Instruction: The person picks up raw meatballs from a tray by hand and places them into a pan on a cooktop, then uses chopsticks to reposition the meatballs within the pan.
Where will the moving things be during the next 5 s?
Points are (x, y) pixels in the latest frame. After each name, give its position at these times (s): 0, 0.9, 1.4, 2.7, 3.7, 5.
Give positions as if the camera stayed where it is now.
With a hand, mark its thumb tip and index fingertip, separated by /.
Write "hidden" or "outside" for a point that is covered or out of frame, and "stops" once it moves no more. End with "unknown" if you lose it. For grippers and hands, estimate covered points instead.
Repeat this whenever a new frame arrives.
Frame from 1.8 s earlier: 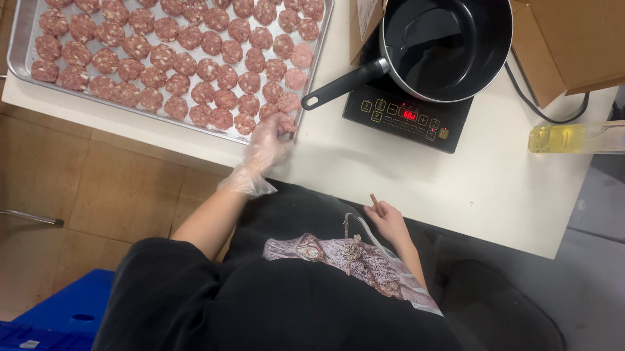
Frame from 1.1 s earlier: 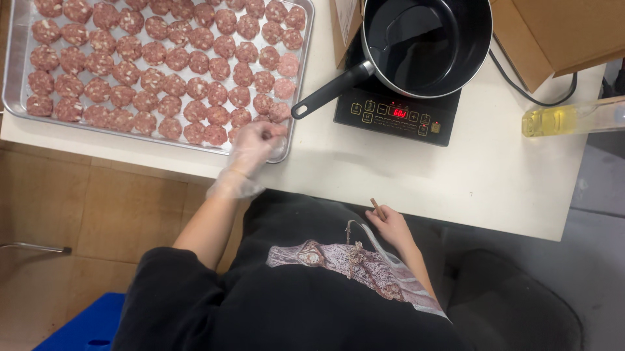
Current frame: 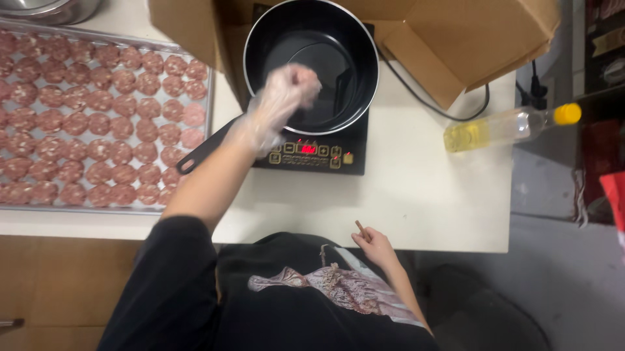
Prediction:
pair of wooden chopsticks: (365, 233) (370, 221) (352, 225) (325, 238) (327, 237) (354, 232)
small pale pink meatball: (307, 78) (339, 59) stops
pale pink meatball: hidden hidden (205, 186) (215, 183) (213, 180) (280, 139)
left hand: (316, 83)/(314, 79) (305, 131)/(298, 110) (190, 197)/(183, 181) (216, 185)/(211, 177) (210, 187)/(213, 186) (290, 143)/(291, 140)
right hand: (353, 236)/(361, 242) (360, 226)/(367, 229) (340, 230)/(348, 233) (313, 241)/(323, 243) (314, 240)/(325, 246) (342, 235)/(353, 240)

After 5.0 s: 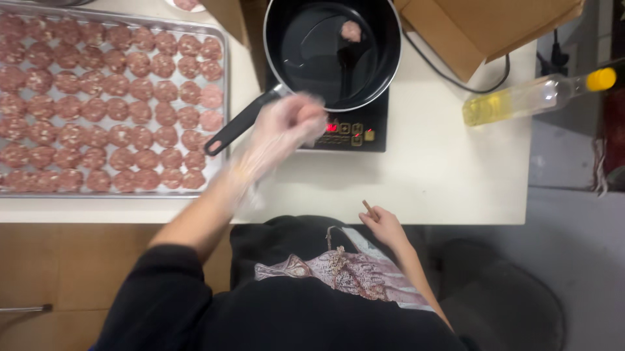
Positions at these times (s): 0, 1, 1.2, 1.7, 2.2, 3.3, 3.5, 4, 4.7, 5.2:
pair of wooden chopsticks: (372, 213) (399, 202) (398, 204) (487, 201) (409, 63) (425, 25) (432, 28) (437, 83) (434, 131) (429, 160)
pale pink meatball: (309, 113) (377, 52) (373, 52) (372, 47) (372, 47) (377, 40) (369, 53) stops
pale pink meatball: (225, 139) (225, 139) (225, 139) (225, 139) (225, 139) (225, 139) (225, 139) (225, 139) (225, 139) (242, 137)
left hand: (319, 117)/(319, 115) (374, 36)/(378, 54) (372, 56)/(372, 56) (344, 96)/(346, 76) (302, 150)/(299, 138) (295, 138)/(293, 128) (295, 139)/(292, 130) (167, 133)/(160, 126) (238, 156)/(237, 143) (250, 140)/(248, 138)
right hand: (360, 215)/(370, 221) (389, 205)/(396, 211) (387, 207)/(394, 215) (499, 180)/(485, 193) (413, 41)/(405, 53) (428, 3)/(419, 22) (441, 8)/(430, 23) (459, 79)/(443, 77) (456, 137)/(443, 130) (450, 171)/(438, 159)

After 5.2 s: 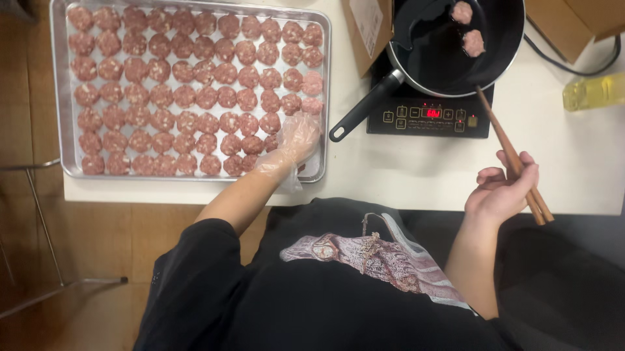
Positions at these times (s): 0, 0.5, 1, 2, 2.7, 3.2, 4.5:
black frying pan: (456, 29) (456, 29) (456, 29) (456, 29) (456, 29) (456, 29) (417, 32)
pair of wooden chopsticks: (512, 156) (509, 167) (507, 158) (538, 132) (536, 127) (531, 119) (509, 150)
pale pink meatball: (309, 127) (311, 122) (306, 129) (399, 41) (409, 24) (411, 22) (396, 27)
left hand: (314, 131)/(312, 128) (314, 129)/(314, 129) (314, 134)/(313, 135) (396, 46)/(391, 48) (410, 21)/(398, 17) (402, 30)/(399, 26) (306, 114)/(304, 113)
right hand: (539, 168)/(523, 155) (533, 181)/(518, 168) (533, 170)/(518, 157) (568, 136)/(548, 125) (570, 133)/(547, 124) (563, 123)/(541, 115) (532, 154)/(516, 145)

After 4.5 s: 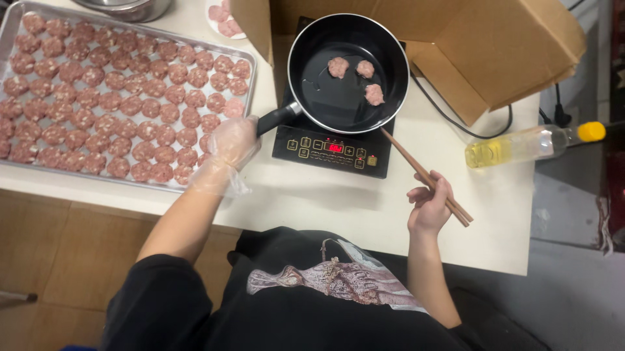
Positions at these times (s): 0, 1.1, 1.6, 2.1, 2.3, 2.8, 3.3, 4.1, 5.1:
black frying pan: (349, 73) (347, 72) (345, 76) (345, 78) (346, 79) (345, 90) stops
pair of wooden chopsticks: (427, 177) (428, 184) (424, 180) (422, 176) (423, 174) (382, 107) (376, 78) (400, 115) (384, 172)
left hand: (255, 132)/(253, 131) (250, 136)/(252, 131) (251, 140)/(254, 137) (253, 149)/(255, 142) (254, 147)/(256, 140) (255, 138)/(239, 121) (245, 135)/(230, 122) (194, 141)/(183, 131) (156, 170)/(149, 159)
right hand: (443, 182)/(432, 174) (445, 189)/(434, 181) (442, 184)/(431, 176) (441, 180)/(429, 174) (440, 176)/(429, 169) (382, 105)/(379, 102) (376, 78)/(373, 74) (406, 112)/(401, 110) (365, 168)/(356, 157)

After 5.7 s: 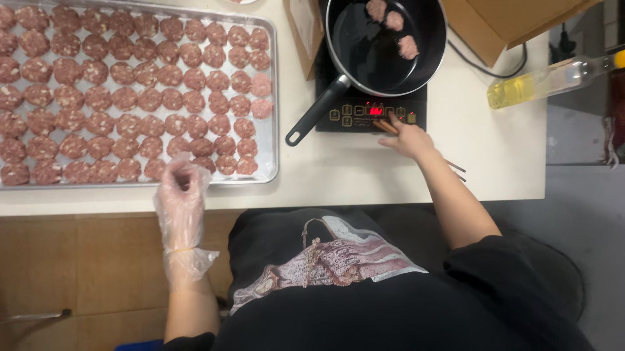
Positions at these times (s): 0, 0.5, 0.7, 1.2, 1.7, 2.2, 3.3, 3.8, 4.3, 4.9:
pair of wooden chopsticks: (420, 148) (412, 144) (386, 145) (356, 195) (362, 221) (359, 222) (380, 199) (412, 188) (420, 189) (421, 177)
pale pink meatball: (262, 108) (262, 108) (262, 108) (262, 108) (262, 108) (261, 110) (263, 120) (348, 40) (337, 17) (342, 15)
left hand: (200, 169)/(190, 160) (201, 176)/(193, 165) (217, 175)/(211, 162) (238, 147)/(236, 139) (259, 113)/(260, 109) (266, 110)/(260, 109) (259, 100)/(266, 104) (353, 44)/(352, 43) (339, 14)/(343, 6) (273, 124)/(258, 107)
right hand: (380, 144)/(394, 112) (381, 138)/(395, 109) (371, 152)/(379, 145) (341, 200)/(345, 199) (346, 222)/(351, 218) (344, 223)/(348, 218) (364, 202)/(366, 199) (398, 192)/(399, 189) (406, 191)/(406, 188) (406, 181)/(407, 177)

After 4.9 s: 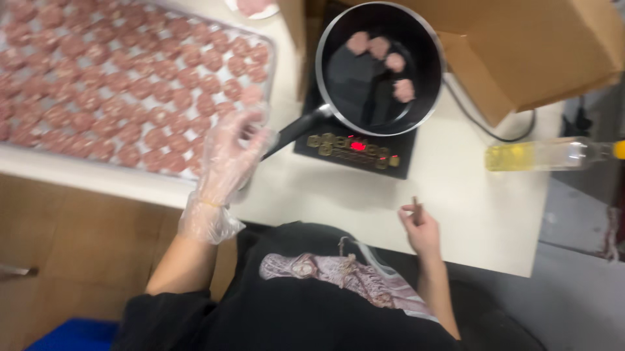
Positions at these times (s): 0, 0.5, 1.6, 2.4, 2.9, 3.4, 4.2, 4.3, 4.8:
pair of wooden chopsticks: (417, 212) (394, 214) (378, 233) (403, 231) (422, 227) (422, 221) (387, 230) (382, 236) (375, 228)
pale pink meatball: (252, 96) (252, 96) (265, 101) (299, 124) (331, 62) stops
left hand: (271, 133)/(261, 115) (246, 117)/(255, 104) (271, 104)/(267, 101) (302, 136)/(309, 119) (332, 68)/(340, 61) (309, 124)/(310, 102) (244, 70)/(244, 67) (247, 70)/(245, 61) (257, 81)/(255, 77)
right hand: (402, 213)/(404, 209) (377, 213)/(380, 211) (362, 231)/(366, 228) (387, 231)/(389, 228) (407, 227)/(408, 226) (406, 222)/(408, 220) (369, 228)/(374, 226) (365, 231)/(371, 230) (358, 225)/(363, 223)

